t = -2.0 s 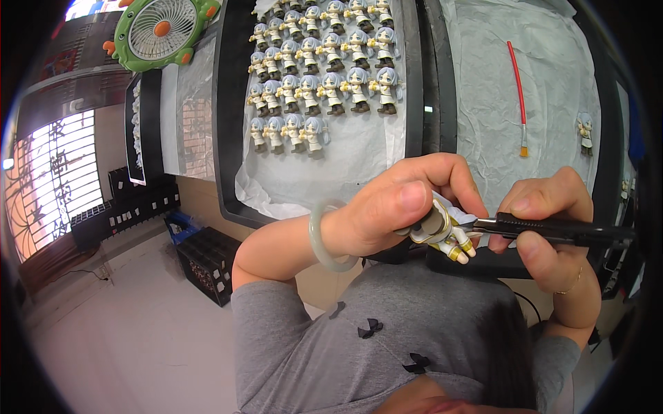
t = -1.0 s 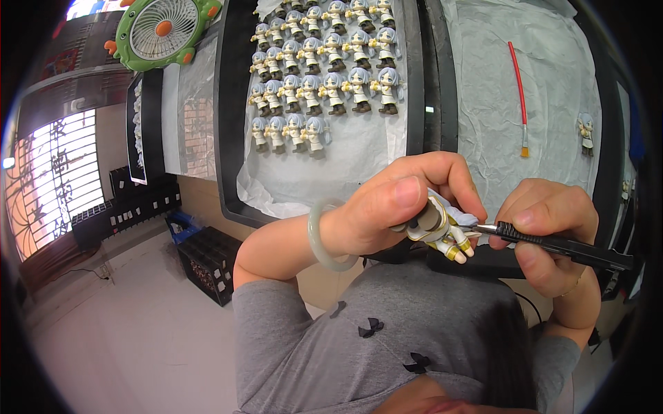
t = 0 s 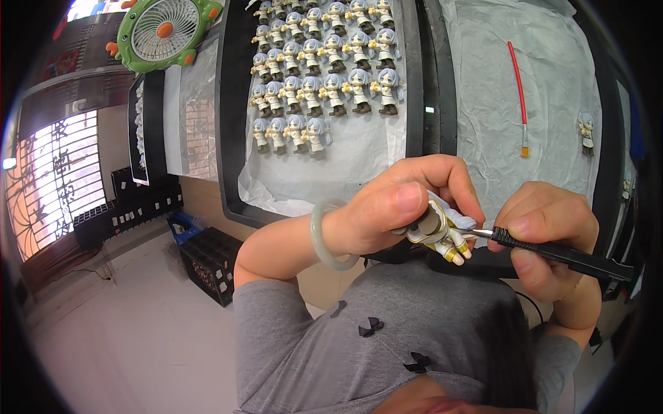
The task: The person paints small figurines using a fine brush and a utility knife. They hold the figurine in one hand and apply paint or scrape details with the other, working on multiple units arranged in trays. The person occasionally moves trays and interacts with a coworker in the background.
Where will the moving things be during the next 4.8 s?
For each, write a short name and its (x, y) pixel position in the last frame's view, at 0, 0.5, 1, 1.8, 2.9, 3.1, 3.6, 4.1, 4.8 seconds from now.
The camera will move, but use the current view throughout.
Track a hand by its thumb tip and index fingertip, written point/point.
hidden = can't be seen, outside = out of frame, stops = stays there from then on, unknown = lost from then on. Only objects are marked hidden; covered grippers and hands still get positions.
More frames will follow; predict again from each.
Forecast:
white-robed figurine with pale blue hair: (441, 227) (441, 225) (442, 222) (302, 96) (346, 139) stops
white-robed figurine with pale blue hair: hidden hidden hidden (564, 209) (564, 209) (564, 209) (548, 190) (501, 217) (496, 233)
black utility knife: (557, 254) (555, 225) (555, 250) (612, 97) hidden hidden hidden (620, 112) (617, 104)
left hand: (403, 186)/(474, 218) (411, 184)/(476, 217) (410, 174)/(473, 214) (303, 121)/(307, 58) (345, 144)/(360, 92) (528, 166)/(554, 145) (554, 179)/(554, 158) (481, 264)/(515, 152) (464, 281)/(514, 169)
right hand: (518, 256)/(522, 229) (523, 242)/(526, 204) (514, 256)/(520, 225) (613, 98)/(591, 63) unknown

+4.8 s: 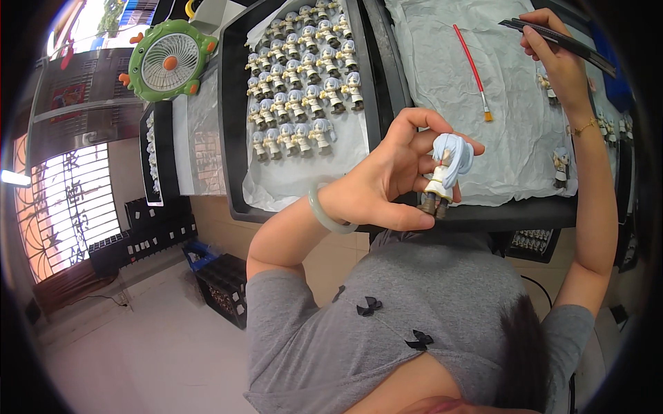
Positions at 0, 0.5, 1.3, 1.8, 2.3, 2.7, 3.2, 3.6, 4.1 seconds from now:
white-robed figurine with pale blue hair: (443, 175) (440, 184) (446, 186) (340, 106) (342, 129) stops
white-robed figurine with pale blue hair: (547, 85) (547, 85) (547, 85) (547, 85) (547, 85) (547, 85) (539, 80) (445, 141) (440, 147)
black utility knife: (561, 41) (559, 41) (557, 40) (557, 37) (560, 35) (579, 41) hidden (574, 50) (565, 42)
left hand: (428, 229)/(450, 120) (414, 233)/(452, 131) (434, 205)/(453, 146) (362, 154)/(344, 67) (343, 153)/(340, 113) (431, 96)/(448, 58) (534, 108)/(536, 64) (432, 197)/(448, 86) (431, 200)/(450, 100)

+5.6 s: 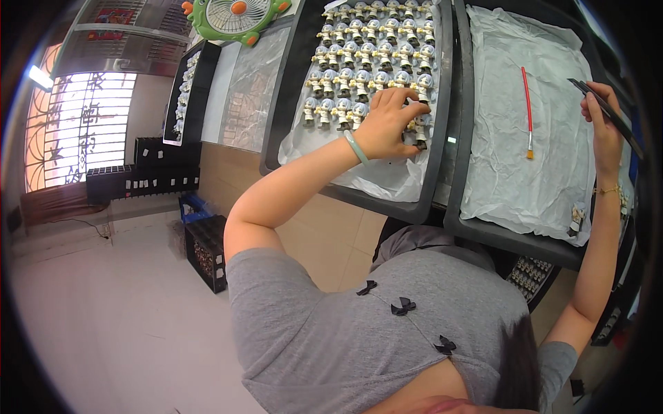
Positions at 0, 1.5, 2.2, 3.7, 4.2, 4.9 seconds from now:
white-robed figurine with pale blue hair: (576, 219) (515, 150) (508, 157) (313, 139) (306, 155) (306, 155)
black utility knife: (607, 110) (612, 117) (611, 117) hidden (510, 125) (602, 171)
red-handled paintbrush: (529, 112) (529, 112) (529, 112) (529, 112) (517, 108) (604, 169)
left hand: (414, 144)/(427, 111) (486, 192)/(521, 108) (482, 194)/(514, 128) (299, 157)/(311, 128) (300, 154)/(310, 124) (464, 216)/(470, 216)

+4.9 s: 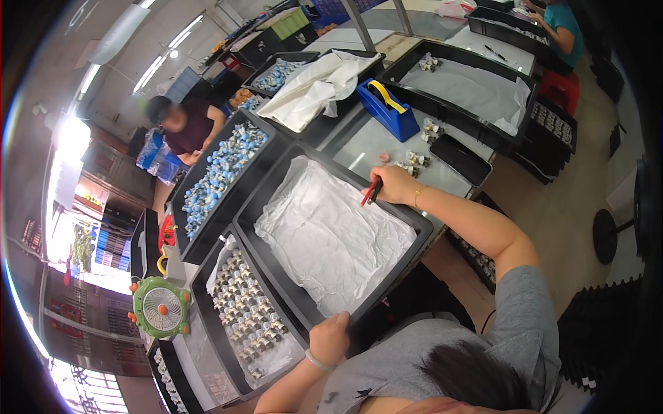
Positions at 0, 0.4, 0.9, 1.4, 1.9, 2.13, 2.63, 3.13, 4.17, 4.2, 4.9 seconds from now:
black utility knife: (376, 190) (389, 190) (483, 87) (553, 271) (520, 294) (523, 314) (533, 342) (552, 318) (517, 282) (516, 281) hidden
red-handled paintbrush: (370, 191) (382, 189) (483, 86) (554, 269) (522, 290) (522, 310) (529, 342) (545, 321) (518, 279) (517, 278) (557, 263)
black tray lined with crumpled white paper: (331, 234) (332, 228) (300, 74) (332, 58) (355, 55) (346, 56) stops
black tray filled with rows of figurines: (483, 254) (483, 254) (483, 254) (483, 254) (483, 254) (483, 254) (483, 254) (483, 254) (485, 249) (484, 248) (491, 242)
left hand: (345, 325)/(346, 322) (343, 334)/(347, 331) (286, 157)/(278, 149) (334, 80)/(333, 72) (364, 71)/(360, 53) (475, 152)/(486, 140) (452, 231)/(457, 218) (453, 235)/(454, 216) (464, 210)/(453, 215) (464, 209)/(452, 214) (469, 210)/(454, 214)
right hand: (372, 188)/(380, 181) (376, 200)/(381, 185) (454, 70)/(453, 71) (550, 260)/(551, 264) (519, 286)/(516, 289) (522, 303)/(513, 306) (529, 335)/(524, 332) (543, 314)/(545, 304) (513, 281)/(512, 285) (513, 281)/(512, 285) (550, 268)/(550, 268)

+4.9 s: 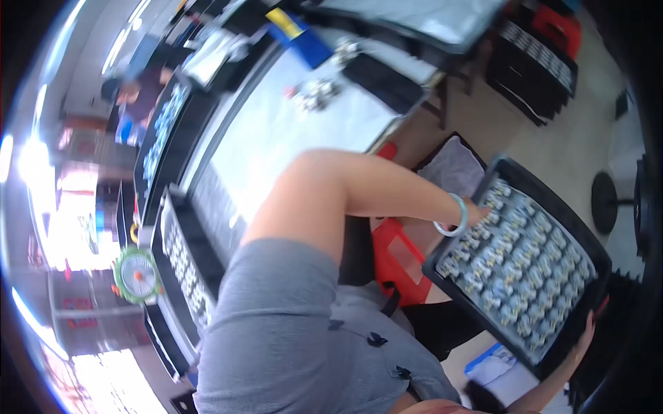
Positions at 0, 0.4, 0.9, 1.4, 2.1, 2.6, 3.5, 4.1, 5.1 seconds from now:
white-robed figurine with pale blue hair: hidden (449, 258) (465, 312) (507, 343) hidden hidden (541, 371) stops
white-robed figurine with pale blue hair: hidden (464, 239) (461, 267) (494, 294) hidden hidden hidden (498, 306) (498, 306)
black utility knife: hidden hidden (599, 307) (595, 308) (567, 292) (530, 273) (592, 257) (598, 283) (596, 324)
red-handled paintbrush: (600, 309) (609, 323) (598, 306) (591, 310) (568, 294) (528, 279) (567, 290) (572, 298) (577, 333)
black tray filled with rows of figurines: (518, 267) (516, 259) (528, 272) (537, 280) (529, 282) stops
left hand: (488, 209)/(460, 208) (505, 197)/(473, 193) (471, 191)/(442, 185) (477, 309)/(432, 305) (441, 269)/(433, 264) (431, 249)/(414, 244) (538, 370)/(518, 353) (535, 363)/(533, 361) (541, 364)/(533, 355)
right hand: (590, 316)/(589, 310) (597, 315)/(595, 308) (591, 310)/(592, 306) (585, 314)/(582, 310) (566, 305)/(553, 321) (526, 294)/(519, 307) (577, 281)/(559, 287) (586, 288)/(572, 292) (578, 337)/(570, 331)

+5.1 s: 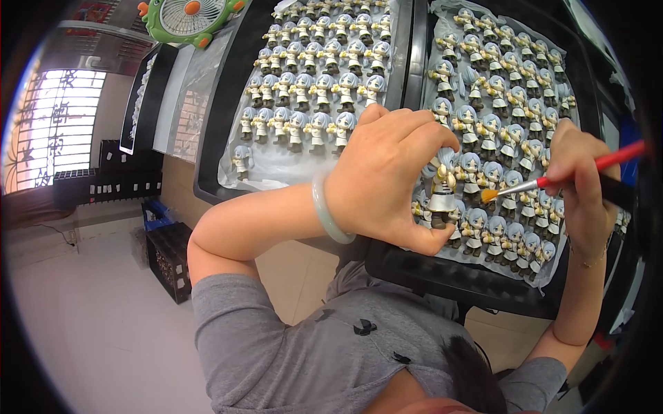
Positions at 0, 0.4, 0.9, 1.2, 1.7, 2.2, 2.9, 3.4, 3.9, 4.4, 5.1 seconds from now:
white-robed figurine with pale blue hair: (442, 188) (282, 54) (259, 170) (253, 164) hidden hidden (253, 159) (253, 159) (253, 159) (253, 159) hidden
white-robed figurine with pale blue hair: (465, 21) hidden hidden hidden hidden hidden (412, 110) (426, 148) (426, 174) (429, 179) (266, 170)
black utility knife: (611, 189) (586, 150) (601, 143) (610, 138) (575, 92) (533, 55) (603, 123) (609, 134) (605, 160) (562, 219) hidden
red-handled paintbrush: (565, 175) (559, 137) (543, 138) (565, 129) (544, 45) (550, 44) (579, 114) (570, 124) (557, 140) (542, 183) (560, 146)
left hand: (433, 221)/(452, 150) (319, 97)/(327, 35) (251, 186)/(267, 153) (241, 181)/(259, 151) (425, 28)/(426, 22) (429, 3)/outside (407, 175)/(394, 52) (422, 207)/(439, 97) (413, 203)/(438, 131) (420, 209)/(436, 142) (258, 186)/(273, 153)
right hand: (573, 169)/(546, 170) (589, 122)/(571, 120) (574, 112)/(557, 120) (579, 114)/(562, 116) (533, 66)/(517, 75) (534, 67)/(522, 74) (577, 98)/(551, 108) (589, 107)/(560, 113) (593, 138)/(555, 134) (525, 187)/(513, 181) (591, 133)/(574, 136)

